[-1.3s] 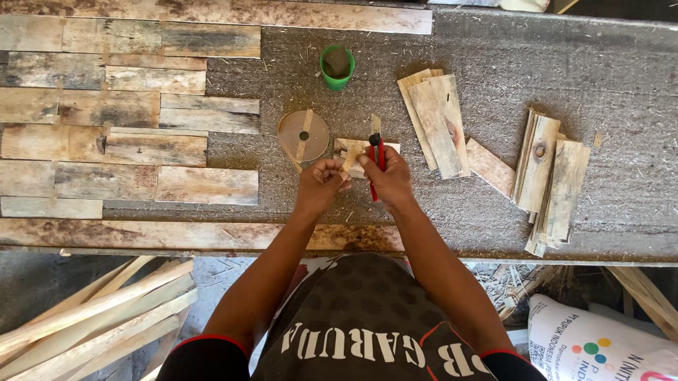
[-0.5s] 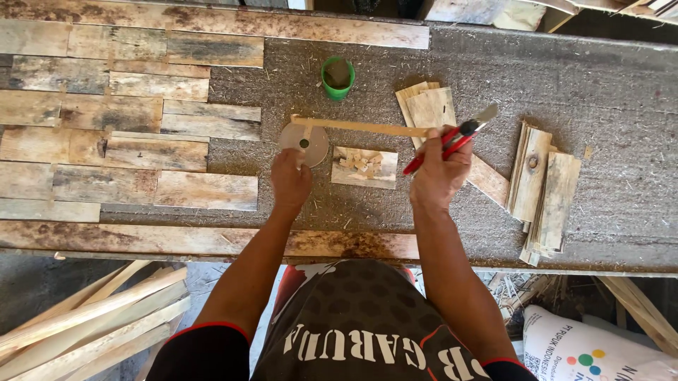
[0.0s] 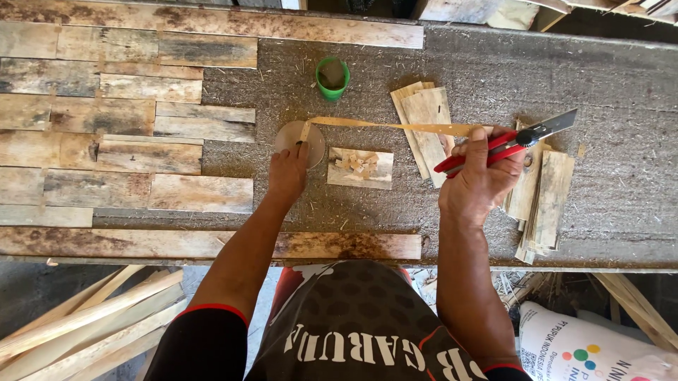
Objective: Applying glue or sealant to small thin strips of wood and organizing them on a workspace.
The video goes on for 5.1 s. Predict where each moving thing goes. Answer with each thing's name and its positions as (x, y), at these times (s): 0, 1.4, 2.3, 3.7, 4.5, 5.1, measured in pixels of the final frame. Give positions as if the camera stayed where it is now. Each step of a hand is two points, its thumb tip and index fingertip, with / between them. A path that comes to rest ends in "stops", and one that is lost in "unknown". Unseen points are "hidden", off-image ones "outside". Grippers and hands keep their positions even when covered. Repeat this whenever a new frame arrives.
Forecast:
red utility knife: (502, 144) (441, 147) (372, 157) (369, 175) (378, 185) (387, 182)
long tan tape strip: (387, 125) (369, 194) (345, 201) (343, 204) (341, 210) (346, 203)
left hand: (298, 173)/(302, 145) (321, 191)/(352, 185) (353, 182)/(357, 177) (350, 174)/(355, 160) (347, 169)/(352, 159) (353, 175)/(350, 169)
right hand: (480, 131)/(493, 133) (415, 162)/(415, 150) (360, 170)/(365, 154) (376, 179)/(374, 173) (393, 192)/(390, 189) (394, 187)/(393, 184)

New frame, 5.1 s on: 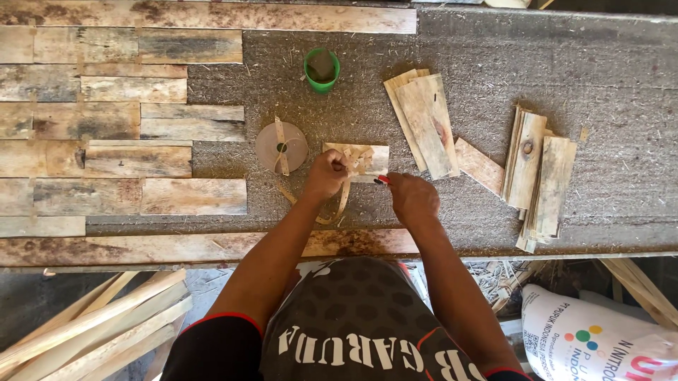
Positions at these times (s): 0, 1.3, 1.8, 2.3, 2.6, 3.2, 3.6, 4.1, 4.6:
red utility knife: (383, 180) (370, 177) (367, 176) (366, 176) (365, 175) (361, 178) (378, 181) (393, 175) (370, 179)
right hand: (392, 185)/(391, 182) (377, 182)/(374, 174) (373, 182)/(371, 173) (373, 182)/(369, 173) (372, 181)/(369, 174) (379, 188)/(373, 178) (394, 189)/(387, 183) (394, 182)/(393, 173) (378, 186)/(371, 173)

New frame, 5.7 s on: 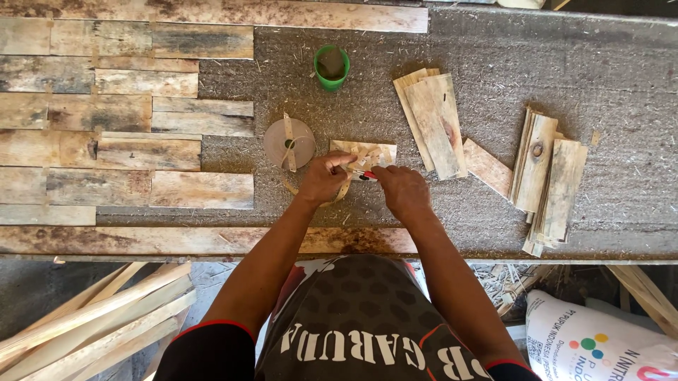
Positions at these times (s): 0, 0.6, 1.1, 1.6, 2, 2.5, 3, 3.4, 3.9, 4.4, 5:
red utility knife: (369, 175) (376, 182) (386, 183) (388, 182) (385, 178) (375, 176) (373, 173) (368, 174) (384, 182) (379, 178) (369, 177)
right hand: (383, 181)/(374, 170) (393, 192)/(387, 184) (402, 193)/(394, 185) (401, 190)/(394, 184) (396, 187)/(391, 179) (391, 180)/(381, 171) (391, 178)/(378, 168) (390, 188)/(378, 174) (402, 191)/(393, 182) (390, 185)/(383, 175) (384, 181)/(375, 170)

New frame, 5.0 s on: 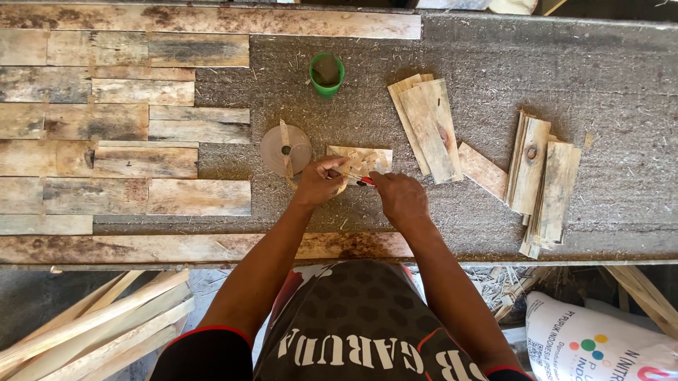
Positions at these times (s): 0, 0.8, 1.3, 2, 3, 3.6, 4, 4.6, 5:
red utility knife: (367, 181) (365, 178) (365, 178) (369, 183) (380, 183) (366, 182) (363, 180) stops
long tan tape strip: (342, 186) (343, 185) (342, 188) (298, 189) (342, 183) (336, 179) (338, 181) (342, 178) (341, 191)
right hand: (381, 185)/(373, 175) (380, 183)/(371, 174) (382, 184)/(371, 174) (386, 194)/(382, 185) (392, 190)/(387, 180) (377, 188)/(372, 177) (375, 185)/(369, 175) (376, 184)/(367, 174) (380, 192)/(373, 180)

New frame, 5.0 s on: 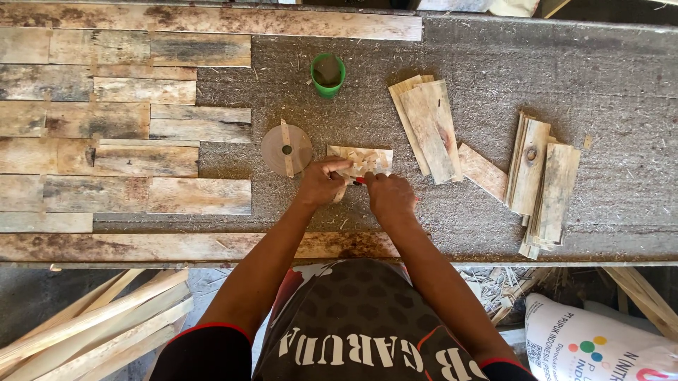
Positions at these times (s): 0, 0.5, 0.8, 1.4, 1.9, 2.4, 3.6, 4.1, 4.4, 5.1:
red utility knife: (360, 180) (379, 187) (381, 187) (375, 177) (377, 176) (375, 186) (363, 181) (375, 189) (383, 193) (367, 183)
long tan tape strip: (341, 192) (304, 160) (337, 194) (322, 175) (285, 167) (326, 176) (345, 176) (306, 165) (304, 169) (335, 187)
left hand: (346, 180)/(352, 163) (346, 170)/(348, 157) (349, 174)/(346, 169) (324, 172)/(316, 157) (267, 178)/(262, 170) (325, 178)/(330, 171) (347, 178)/(353, 164) (345, 177)/(355, 167) (346, 172)/(348, 169) (341, 175)/(339, 164)
right hand: (380, 192)/(373, 181) (395, 197)/(388, 190) (397, 196)/(389, 185) (367, 194)/(377, 180) (371, 183)/(379, 176) (379, 192)/(376, 180) (387, 192)/(372, 179) (392, 202)/(387, 193) (398, 204)/(391, 195) (377, 189)/(373, 179)

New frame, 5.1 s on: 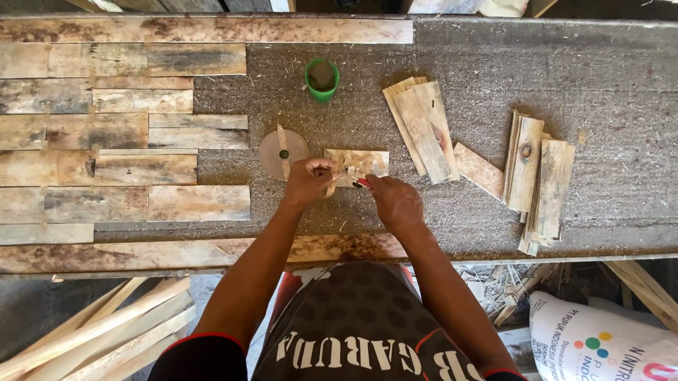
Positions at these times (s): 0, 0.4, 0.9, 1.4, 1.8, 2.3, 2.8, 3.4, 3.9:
red utility knife: (363, 182) (361, 179) (359, 178) (371, 187) (380, 189) (363, 182) (361, 182) (360, 181) (368, 188)
long tan tape strip: (332, 187) (338, 187) (338, 187) (344, 170) (338, 180) (333, 187) (338, 185) (340, 179) (344, 172)
left hand: (337, 175)/(335, 165) (339, 178)/(342, 157) (339, 178)/(346, 158) (342, 172)/(347, 159) (342, 174)/(341, 171) (337, 177)/(335, 167) (338, 181)/(346, 161) stops
right hand: (373, 188)/(369, 178) (375, 185)/(366, 177) (380, 185)/(366, 174) (387, 197)/(382, 189) (392, 198)/(387, 190) (373, 188)/(368, 177) (374, 187)/(368, 176) (381, 188)/(366, 176) (384, 197)/(379, 190)

